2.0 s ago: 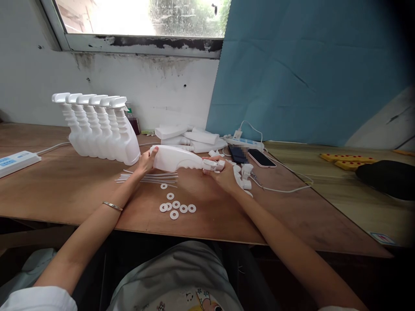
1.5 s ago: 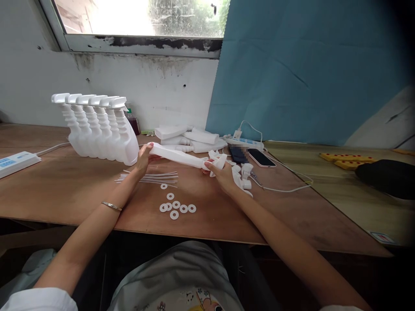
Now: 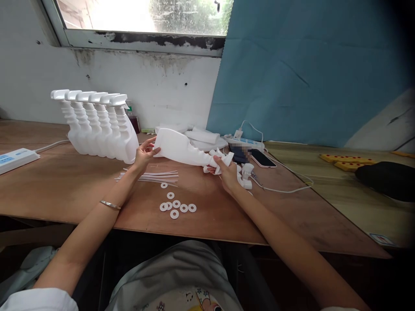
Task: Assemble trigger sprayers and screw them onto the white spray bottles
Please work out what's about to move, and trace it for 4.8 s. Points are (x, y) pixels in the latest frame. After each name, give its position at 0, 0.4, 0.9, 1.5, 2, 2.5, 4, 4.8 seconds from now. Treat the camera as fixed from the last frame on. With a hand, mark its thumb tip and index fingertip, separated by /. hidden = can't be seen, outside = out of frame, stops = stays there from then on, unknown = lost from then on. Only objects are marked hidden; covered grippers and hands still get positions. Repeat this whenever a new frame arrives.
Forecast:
white spray bottle: (179, 148) (175, 148) (177, 153) (176, 152) (185, 159) (185, 159) (195, 165) (205, 164)
white trigger sprayer head: (222, 161) (220, 162) (222, 159) (223, 159) (234, 159) (233, 159) (246, 157) (257, 153)
left hand: (160, 149)/(157, 138) (152, 141)/(154, 141) (158, 154)/(160, 143) (159, 153)/(160, 140) (172, 154)/(173, 157) (172, 154)/(174, 157) (180, 185)/(181, 148) (194, 189)/(183, 147)
right hand: (214, 156)/(214, 159) (210, 162)/(214, 158) (211, 158)/(212, 160) (213, 156)/(214, 158) (220, 157)/(222, 150) (218, 156)/(218, 153) unknown

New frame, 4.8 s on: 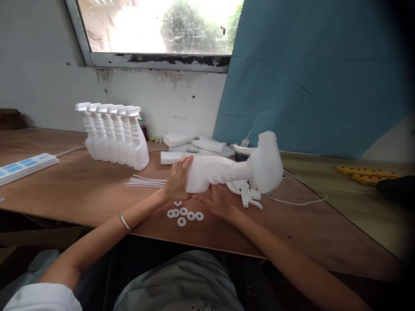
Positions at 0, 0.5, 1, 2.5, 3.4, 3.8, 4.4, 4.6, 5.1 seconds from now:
white spray bottle: (213, 172) (141, 166) (63, 160) (83, 152) stops
white trigger sprayer head: (265, 162) (146, 138) (39, 117) (62, 113) stops
white trigger sprayer head: hidden (208, 170) (208, 170) (211, 170) (198, 181) (196, 183) stops
white ring washer: (171, 213) (171, 213) (171, 213) (171, 213) (187, 186) (192, 183) (193, 180) (193, 180) (192, 183)
right hand: (194, 194)/(197, 178) (195, 193)/(191, 180) (193, 194)/(190, 195) (207, 183)/(212, 169) (201, 187)/(194, 178) (196, 186)/(195, 178) (197, 185)/(194, 180) (197, 184)/(194, 178) (196, 188)/(195, 184)

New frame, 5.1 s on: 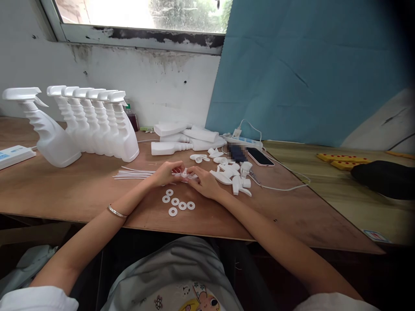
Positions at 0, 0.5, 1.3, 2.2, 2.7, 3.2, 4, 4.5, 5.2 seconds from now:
thin white dip tube: hidden hidden hidden (155, 172) (153, 158) (164, 152) (154, 141) (155, 135) (190, 133)
left hand: (187, 180)/(181, 174) (186, 179)/(181, 177) (187, 181)/(184, 175) (151, 177)/(151, 174) (158, 158)/(159, 159) (165, 148)/(163, 146) (180, 162)/(177, 162) (182, 165)/(181, 164) (188, 168)/(184, 165)

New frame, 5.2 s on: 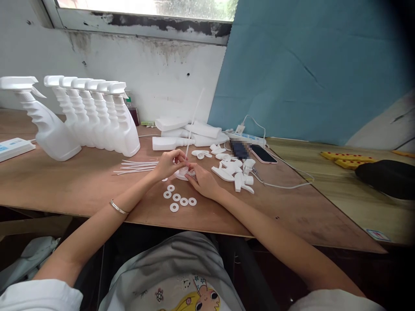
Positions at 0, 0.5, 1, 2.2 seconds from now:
left hand: (190, 164)/(185, 161) (190, 166)/(182, 163) (177, 155)/(174, 157) (187, 181)/(185, 171)

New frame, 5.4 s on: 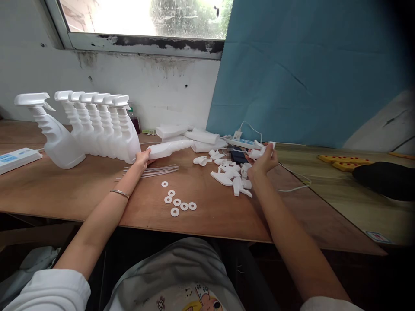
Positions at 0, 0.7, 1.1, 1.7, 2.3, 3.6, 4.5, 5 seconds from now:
white trigger sprayer head: (261, 152) (261, 152) (251, 152) (222, 155) (225, 155) (221, 159) stops
white spray bottle: (165, 149) (166, 149) (170, 150) (177, 152) (180, 146) (177, 146) stops
left hand: (152, 148)/(151, 149) (151, 148)/(151, 149) (156, 148)/(157, 150) (158, 148)/(159, 150) (163, 154)/(157, 145) (157, 145)/(156, 142) (159, 147)/(156, 139) (162, 152)/(157, 140)
right hand: (273, 145)/(264, 143) (272, 145)/(264, 144) (260, 142)/(253, 143) (211, 161)/(217, 152) (216, 154)/(215, 154) (210, 159)/(211, 158) stops

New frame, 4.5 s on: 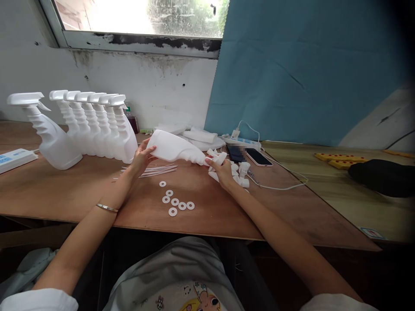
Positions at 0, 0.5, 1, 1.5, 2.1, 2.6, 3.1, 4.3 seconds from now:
white trigger sprayer head: (218, 159) (217, 159) (217, 159) (217, 159) (216, 159) (221, 158) (226, 152) hidden
white spray bottle: (172, 147) (172, 147) (173, 152) (171, 153) (168, 155) (180, 157) (181, 155) (185, 160)
left hand: (156, 147)/(154, 138) (159, 152)/(154, 140) (157, 147)/(150, 148) (150, 150)/(155, 142) (149, 158)/(152, 140) (162, 165)/(162, 147) (159, 160)/(165, 153) (170, 169)/(176, 151)
right hand: (206, 159)/(207, 158) (207, 159)/(207, 158) (205, 161)/(207, 157) (205, 161)/(207, 158) (205, 164)/(208, 159) (219, 149)/(216, 151) (227, 147)/(217, 149) unknown

